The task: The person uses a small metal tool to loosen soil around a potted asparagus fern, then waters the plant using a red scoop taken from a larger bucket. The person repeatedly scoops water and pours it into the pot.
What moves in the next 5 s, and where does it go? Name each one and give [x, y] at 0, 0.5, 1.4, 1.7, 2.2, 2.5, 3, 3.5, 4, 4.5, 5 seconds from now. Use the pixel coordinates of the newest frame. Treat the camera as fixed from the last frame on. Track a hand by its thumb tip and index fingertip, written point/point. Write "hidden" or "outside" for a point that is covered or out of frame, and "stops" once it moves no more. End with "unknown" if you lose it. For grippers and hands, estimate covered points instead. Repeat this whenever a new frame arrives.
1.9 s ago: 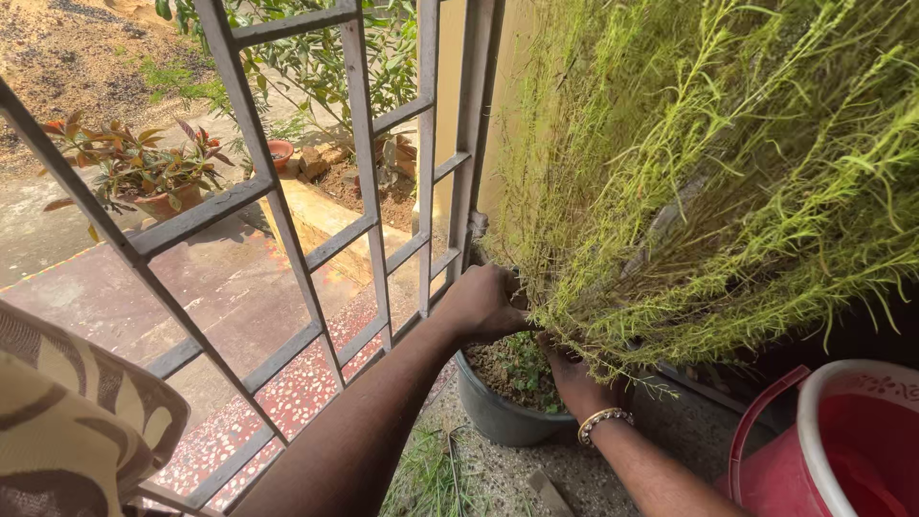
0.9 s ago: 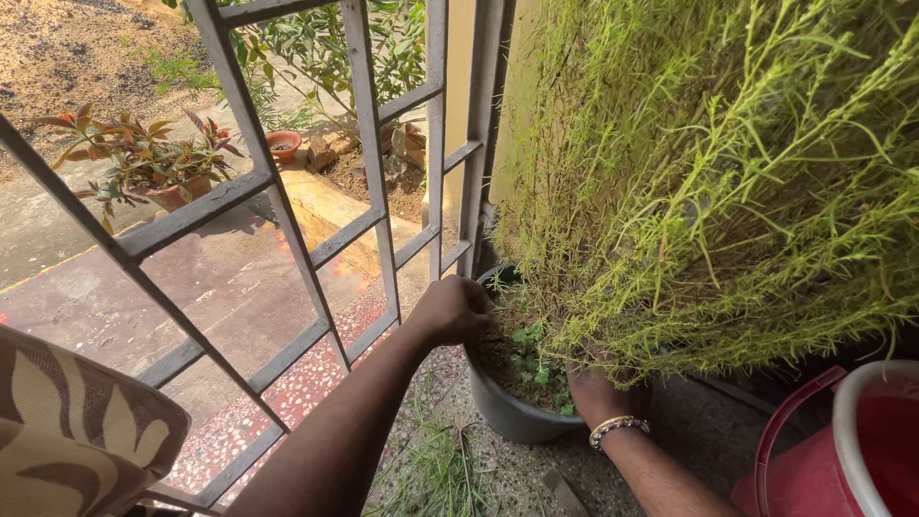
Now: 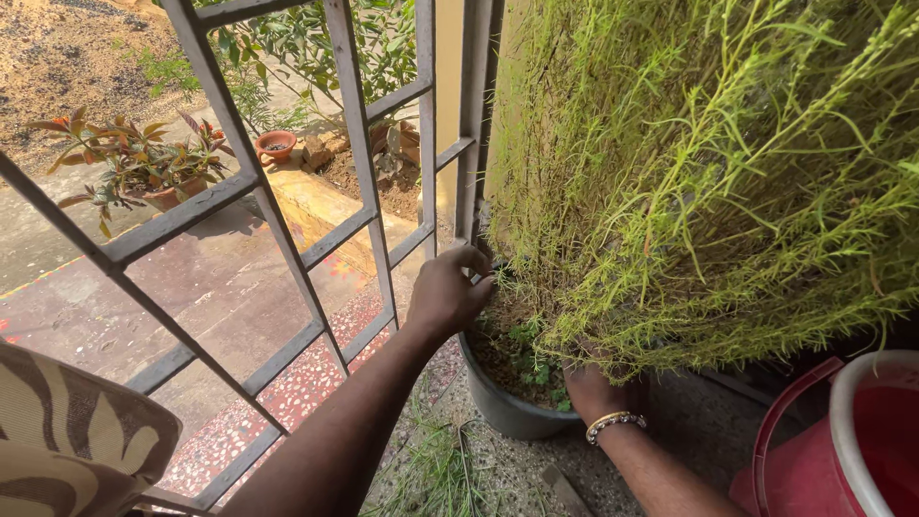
left hand: [496, 283]/[485, 276] [501, 352]/[510, 345] [468, 327]/[464, 320] [466, 286]/[460, 274] [477, 275]/[466, 271] [483, 282]/[471, 271] [475, 330]/[447, 346] [500, 372]/[480, 399] [500, 374]/[481, 407] [496, 371]/[481, 395] [495, 370]/[483, 393]
right hand: [565, 366]/[581, 364] [565, 364]/[585, 359] [561, 357]/[587, 356] [562, 363]/[587, 354] [564, 364]/[580, 400] [578, 359]/[589, 372] [657, 409]/[651, 407] [574, 387]/[560, 376] [550, 368]/[576, 354] [531, 361]/[552, 370] [564, 371]/[572, 356]

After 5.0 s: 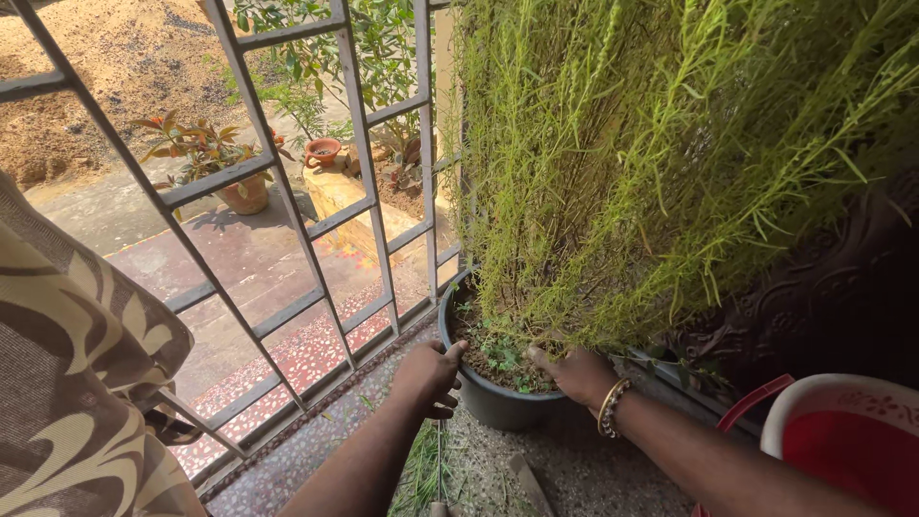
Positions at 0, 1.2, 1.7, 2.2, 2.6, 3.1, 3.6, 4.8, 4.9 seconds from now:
grey pot with tall feathery green plant: [513, 349] [513, 349] [513, 349] [513, 349] [513, 349] [513, 347] [519, 346] [525, 341] [529, 338]
left hand: [465, 342]/[454, 363] [427, 366]/[422, 372] [468, 361]/[464, 363] [481, 330]/[471, 333] [443, 335]/[429, 340] [465, 339]/[440, 338] [471, 344]/[443, 312] [466, 314]/[454, 303] [469, 324]/[458, 316]
right hand: [530, 355]/[544, 346] [539, 360]/[550, 344] [553, 366]/[573, 366] [550, 372]/[553, 368] [589, 361]/[582, 346] [563, 369]/[576, 381] [555, 363]/[557, 368] [628, 366]/[628, 362] [605, 349]/[620, 337]

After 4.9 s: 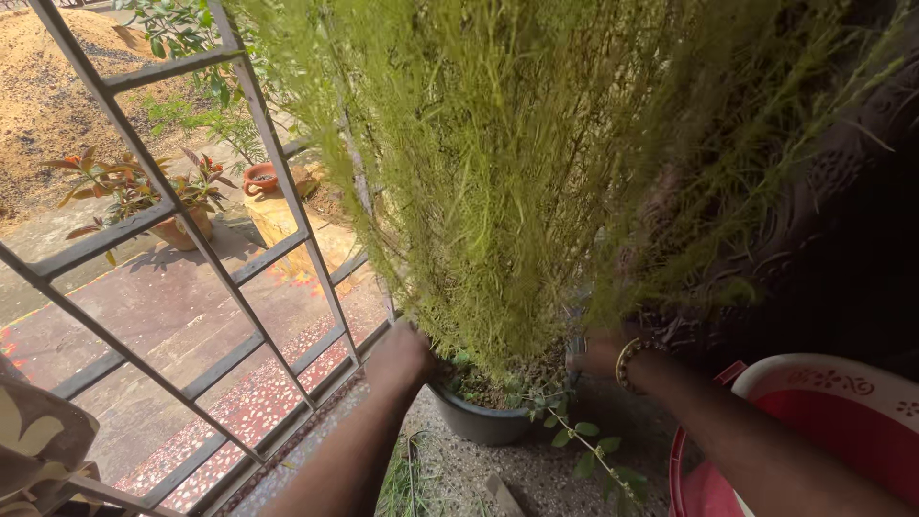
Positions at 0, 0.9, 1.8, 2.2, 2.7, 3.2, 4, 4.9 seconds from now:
right hand: [573, 359]/[587, 344] [528, 314]/[530, 286] [541, 344]/[549, 334] [541, 325]/[541, 301] [549, 343]/[551, 331] [551, 341]/[556, 330] [545, 359]/[556, 335] [560, 358]/[569, 345]

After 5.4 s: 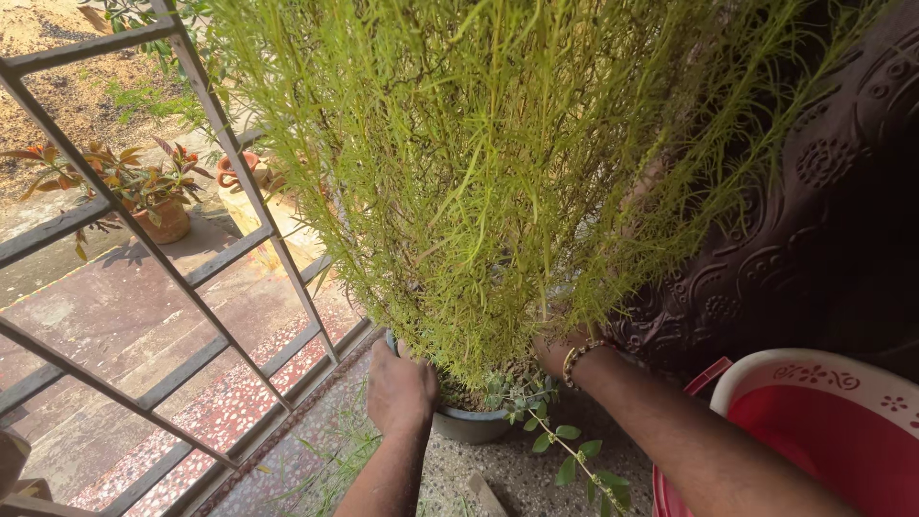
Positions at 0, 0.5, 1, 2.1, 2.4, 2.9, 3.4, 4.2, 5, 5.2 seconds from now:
grey pot with tall feathery green plant: [474, 363] [474, 363] [474, 363] [474, 363] [474, 363] [474, 363] [474, 363] [495, 366] stops
left hand: [418, 364]/[393, 359] [420, 364]/[394, 358] [421, 364]/[393, 360] [419, 354]/[393, 351] [416, 351]/[394, 353] [408, 352]/[395, 360] [408, 357]/[392, 356] [421, 324]/[411, 312] [402, 357]/[397, 356] [408, 357]/[403, 366]
right hand: [537, 343]/[551, 330] [544, 347]/[556, 329] [540, 339]/[547, 324] [508, 378]/[522, 384] [510, 369]/[530, 384] [502, 383]/[489, 377] [519, 366]/[535, 373] [577, 364]/[590, 380] [557, 290]/[569, 284] [544, 291]/[555, 283]

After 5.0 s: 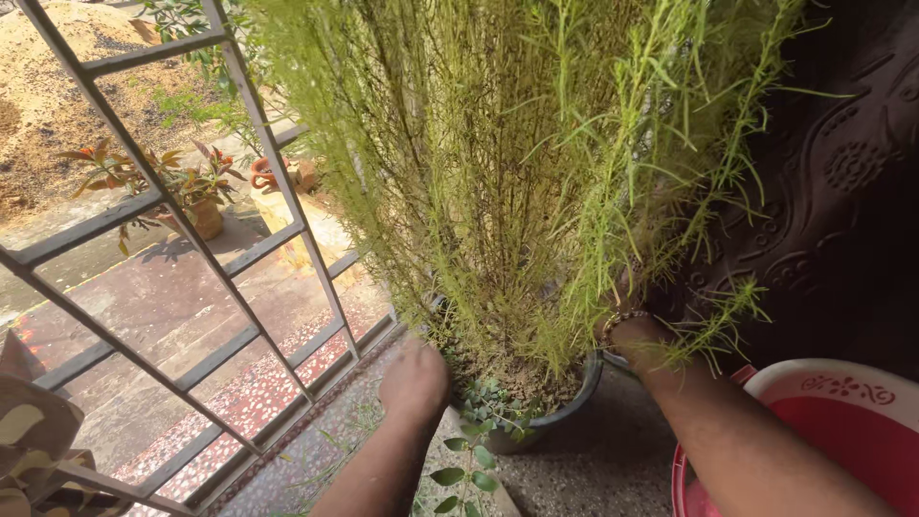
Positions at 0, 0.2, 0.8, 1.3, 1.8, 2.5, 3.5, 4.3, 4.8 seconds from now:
left hand: [423, 352]/[418, 352] [429, 353]/[424, 362] [428, 351]/[421, 358] [431, 354]/[423, 361] [427, 352]/[422, 368] [431, 350]/[427, 373] [430, 354]/[428, 379] [434, 399]/[415, 392] outside
right hand: [577, 295]/[589, 290] [564, 296]/[575, 289] [569, 296]/[578, 282] [565, 304]/[570, 286] [554, 295]/[556, 272] [590, 341]/[603, 325] [601, 337]/[593, 333] [612, 363]/[608, 370] outside

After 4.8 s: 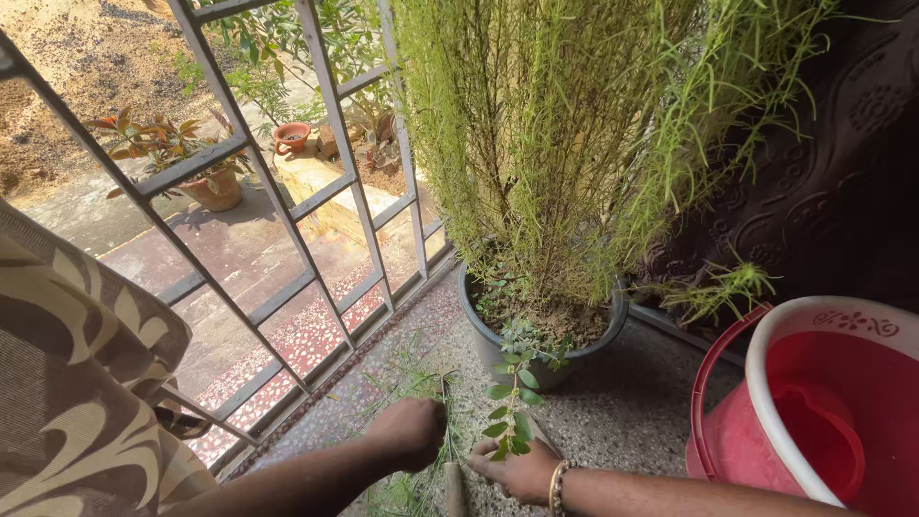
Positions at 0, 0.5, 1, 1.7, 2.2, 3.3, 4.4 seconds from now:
red plastic scoop mug: [816, 442] [816, 442] [816, 442] [865, 396] outside [711, 230] [671, 257]
left hand: [437, 441]/[431, 442] [429, 258]/[414, 271] [456, 260]/[442, 258] [537, 338]/[510, 348] [845, 321]/[786, 390] [489, 392]/[470, 403] [491, 325]/[453, 284]
right hand: [474, 462]/[481, 447] [545, 402]/[532, 390] [854, 433]/[813, 384] outside outside [727, 195]/[742, 217] [671, 225]/[690, 223]

